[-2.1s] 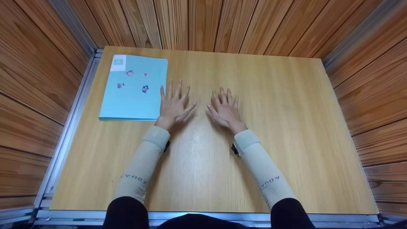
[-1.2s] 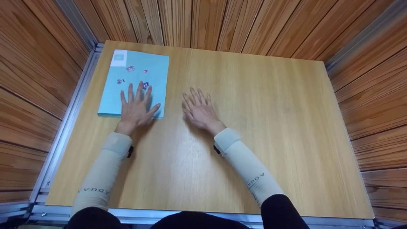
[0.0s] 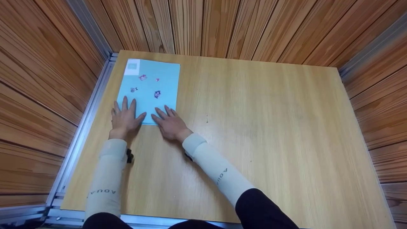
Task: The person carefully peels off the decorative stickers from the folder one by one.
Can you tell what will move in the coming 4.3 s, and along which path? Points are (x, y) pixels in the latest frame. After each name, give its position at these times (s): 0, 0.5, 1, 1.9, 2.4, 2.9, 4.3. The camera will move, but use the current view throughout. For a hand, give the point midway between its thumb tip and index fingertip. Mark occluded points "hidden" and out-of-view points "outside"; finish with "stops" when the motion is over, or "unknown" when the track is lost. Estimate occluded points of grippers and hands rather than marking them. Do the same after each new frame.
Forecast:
light blue folder: (149, 91) (149, 91) (151, 92) (159, 95) (165, 96) (171, 97) (190, 100)
right hand: (158, 119) (158, 120) (161, 121) (169, 123) unknown

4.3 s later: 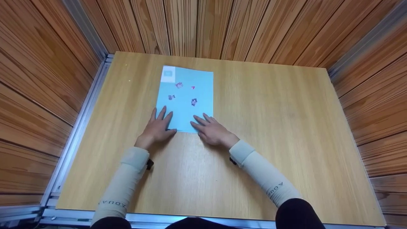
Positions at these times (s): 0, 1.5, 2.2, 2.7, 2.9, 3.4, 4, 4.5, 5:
light blue folder: (186, 99) (210, 103) (217, 105) (223, 107) stops
left hand: (177, 121) (196, 125) unknown

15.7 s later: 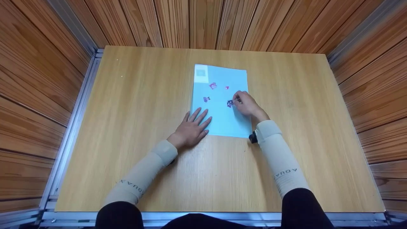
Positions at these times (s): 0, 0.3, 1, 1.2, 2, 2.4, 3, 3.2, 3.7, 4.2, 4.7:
dark purple character sticker: (230, 104) (230, 103) (231, 103) (231, 102) (255, 97) (273, 98) (281, 100) stops
right hand: (237, 101) (237, 100) (238, 99) (238, 99) (261, 97) (278, 98) (287, 100) stops

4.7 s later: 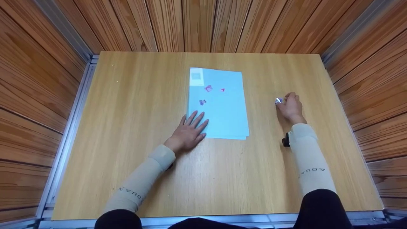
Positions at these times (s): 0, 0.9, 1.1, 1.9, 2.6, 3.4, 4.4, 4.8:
right hand: (284, 100) (286, 94) (281, 92) (251, 89) (233, 94) (226, 90) stops

